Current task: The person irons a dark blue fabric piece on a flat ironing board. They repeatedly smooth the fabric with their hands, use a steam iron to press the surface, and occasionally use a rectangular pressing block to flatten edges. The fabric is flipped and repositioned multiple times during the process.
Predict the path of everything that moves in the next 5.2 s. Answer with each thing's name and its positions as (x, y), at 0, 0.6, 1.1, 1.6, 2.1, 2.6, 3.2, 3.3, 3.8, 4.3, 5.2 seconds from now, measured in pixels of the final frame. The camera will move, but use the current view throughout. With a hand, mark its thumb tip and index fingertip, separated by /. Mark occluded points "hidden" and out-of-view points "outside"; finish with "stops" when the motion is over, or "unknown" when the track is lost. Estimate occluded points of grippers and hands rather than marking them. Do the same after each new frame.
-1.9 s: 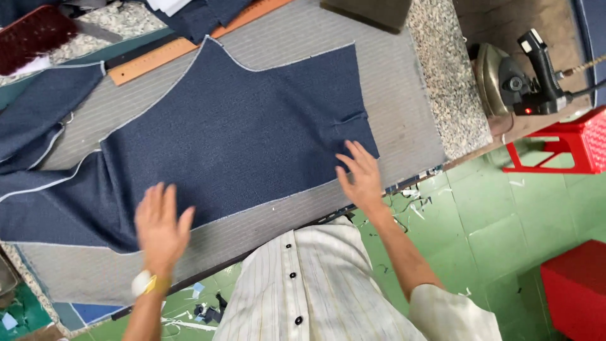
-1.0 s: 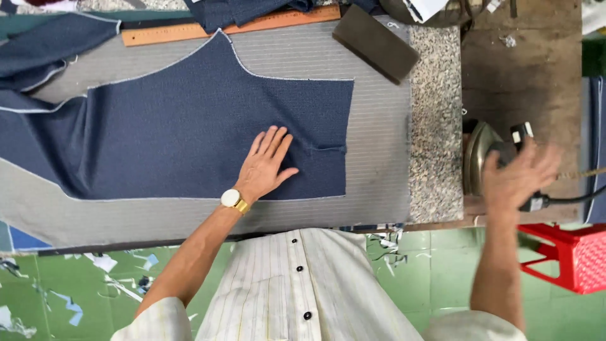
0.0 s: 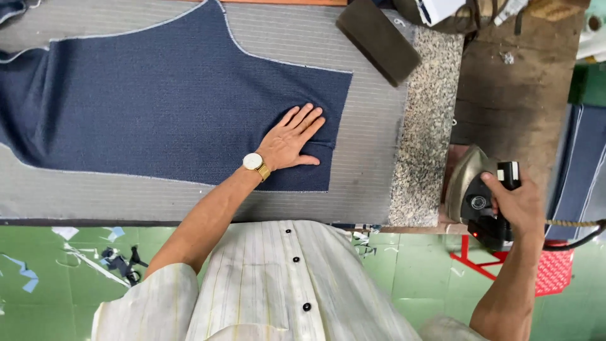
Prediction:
steam iron with black handle: (481, 199) (403, 186) (371, 169) (356, 149) (369, 156) (375, 155) (353, 145) (352, 145) (383, 155) (363, 145) (327, 140)
dark rectangular pressing block: (379, 42) (379, 42) (379, 42) (379, 42) (379, 42) (379, 42) (379, 42) (379, 42) (379, 42) (379, 42) (394, 49)
left hand: (321, 163)/(324, 119) (321, 163)/(335, 128) (320, 167)/(332, 121) (286, 157)/(277, 111) (302, 158)/(296, 114) (310, 167)/(310, 116) (241, 158)/(210, 122) (244, 155)/(215, 119) (305, 152)/(306, 111) (296, 152)/(299, 106) (363, 53)/(392, 12)
right hand: (486, 174)/(496, 183) (390, 173)/(399, 155) (344, 172)/(353, 149) (312, 159)/(320, 150) (330, 162)/(340, 153) (338, 159)/(344, 147) (309, 152)/(322, 150) (310, 153)/(322, 151) (344, 158)/(352, 158) (321, 150)/(330, 146) (282, 156)/(294, 145)

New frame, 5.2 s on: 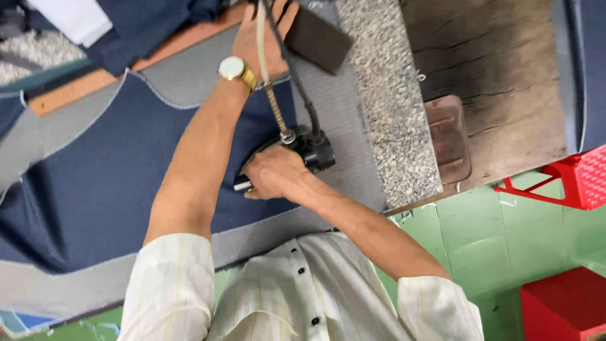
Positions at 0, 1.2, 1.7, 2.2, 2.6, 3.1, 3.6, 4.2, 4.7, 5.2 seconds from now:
dark blue fabric trouser panel: (123, 175) (123, 175) (123, 175) (123, 175) (123, 175) (123, 175) (123, 175) (133, 182) (123, 192) (164, 193)
steam iron with black handle: (287, 159) (401, 182) (488, 160) (476, 140) (478, 139) (475, 132) (477, 140) stops
dark rectangular pressing block: (315, 40) (287, 164) (288, 162) (289, 161) (290, 161) (291, 161) (294, 157) (250, 45) stops
left hand: (288, 56)/(296, 4) (277, 187)/(272, 150) (281, 185)/(273, 147) (282, 185)/(274, 147) (279, 187)/(275, 147) (280, 184)/(273, 146) (279, 181)/(278, 141) (282, 151)/(269, 124) (139, 254)/(143, 234) (115, 178)/(94, 152)
right hand: (246, 196)/(256, 178) (375, 177)/(393, 179) (477, 128)/(494, 152) (469, 106)/(503, 96) (474, 116)/(502, 100) (465, 138)/(516, 98) (383, 170)/(385, 154) (307, 200)/(306, 197) (292, 222)/(292, 221) (298, 149)/(299, 144)

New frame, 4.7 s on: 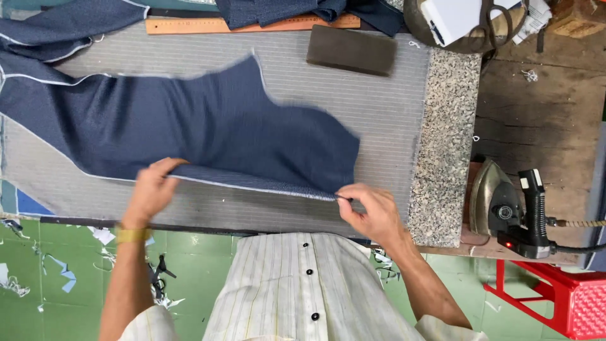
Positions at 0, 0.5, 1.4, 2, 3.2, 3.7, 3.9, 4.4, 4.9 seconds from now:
dark blue fabric trouser panel: (180, 123) (214, 139) (199, 121) stops
steam iron with black handle: (507, 210) (507, 210) (507, 210) (514, 232) (270, 87) (322, 147) (325, 161) (334, 197) (390, 215)
dark rectangular pressing block: (351, 50) (351, 50) (351, 50) (351, 50) (351, 50) (351, 50) (351, 50) (359, 50) (331, 125)
left hand: (175, 177)/(186, 162) (203, 99)/(200, 69) (238, 157)/(223, 136) (166, 176)/(145, 164) (170, 154)/(155, 145) (166, 128)/(159, 117) (227, 88)/(215, 70) (342, 71)/(348, 20) (310, 142)/(322, 104)
right hand: (339, 197)/(339, 196) (358, 145)/(360, 142) (509, 195)/(552, 184) (514, 205)/(529, 218) (232, 90)/(256, 79) (285, 168)/(291, 154) (288, 179)/(299, 172) (294, 207)/(314, 202) (358, 210)/(372, 220)

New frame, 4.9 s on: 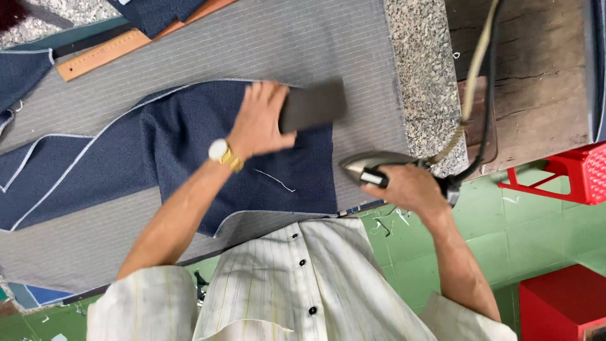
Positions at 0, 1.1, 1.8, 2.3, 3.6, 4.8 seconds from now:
steam iron with black handle: (398, 176) (321, 130) (303, 144) (332, 174) (504, 116) (504, 117)
dark rectangular pressing block: (305, 108) (218, 232) (183, 217) (279, 133) (311, 150) (322, 18)
left hand: (291, 135)/(287, 90) (218, 262)/(217, 218) (186, 250)/(194, 204) (268, 166)/(258, 125) (303, 170)/(301, 130) (309, 95)/(297, 74)
right hand: (365, 187)/(382, 190) (273, 154)/(295, 135) (263, 179)/(275, 161) (297, 201)/(313, 190) (497, 79)/(517, 110) (508, 71)/(525, 76)

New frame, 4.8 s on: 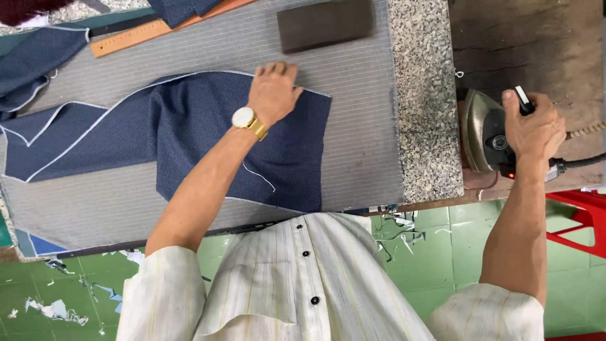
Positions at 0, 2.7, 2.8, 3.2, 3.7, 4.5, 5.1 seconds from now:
dark blue fabric trouser panel: (175, 137) (181, 181) (141, 179) (147, 81) (163, 119) (160, 153) (178, 151)
long white thread: (259, 176) (259, 176) (259, 176) (259, 176) (259, 176) (259, 176) (48, 138)
small curled thread scrap: hidden (246, 148) (246, 148) (246, 148) (246, 148) (246, 148) (231, 130)
right hand: (506, 90)/(527, 99) (390, 162)/(389, 155) (394, 152)/(391, 139) (410, 50)/(397, 32) (354, 144)/(341, 139) (307, 146)/(302, 137) (264, 126)/(265, 128)

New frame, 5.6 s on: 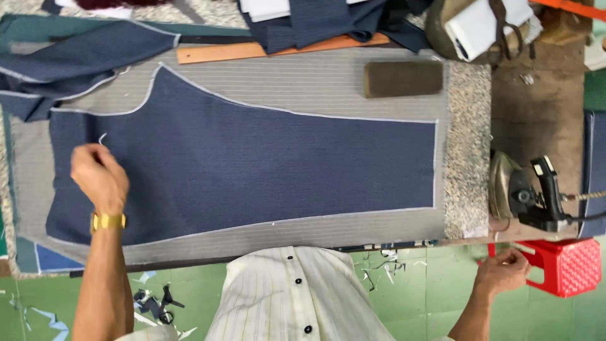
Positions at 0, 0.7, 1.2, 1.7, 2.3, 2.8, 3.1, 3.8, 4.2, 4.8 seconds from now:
steam iron with black handle: (524, 193) (518, 189) (512, 191) (523, 190) (404, 205) (215, 158) (182, 92) (318, 143) (429, 144) (382, 152)
long white thread: (102, 139) (312, 215) hidden hidden (295, 233) (295, 233) (295, 233) (295, 233) (295, 233) hidden
left hand: (104, 153)/(108, 153) (300, 237)/(304, 239) (325, 206)/(318, 188) (334, 197)/(325, 173) (222, 187)/(203, 170) (156, 185)/(126, 169) (152, 183)/(123, 168) (159, 184)/(129, 167) (157, 184)/(128, 168) (297, 244)/(306, 237)
right hand: (506, 254)/(508, 247) (545, 201)/(569, 191) (522, 176)/(535, 180) (529, 177)/(549, 179) (384, 199)/(399, 187) (149, 168)/(172, 152) (98, 90)/(138, 82) (288, 122)/(307, 129) (429, 108)/(440, 125) (358, 128)/(376, 141)

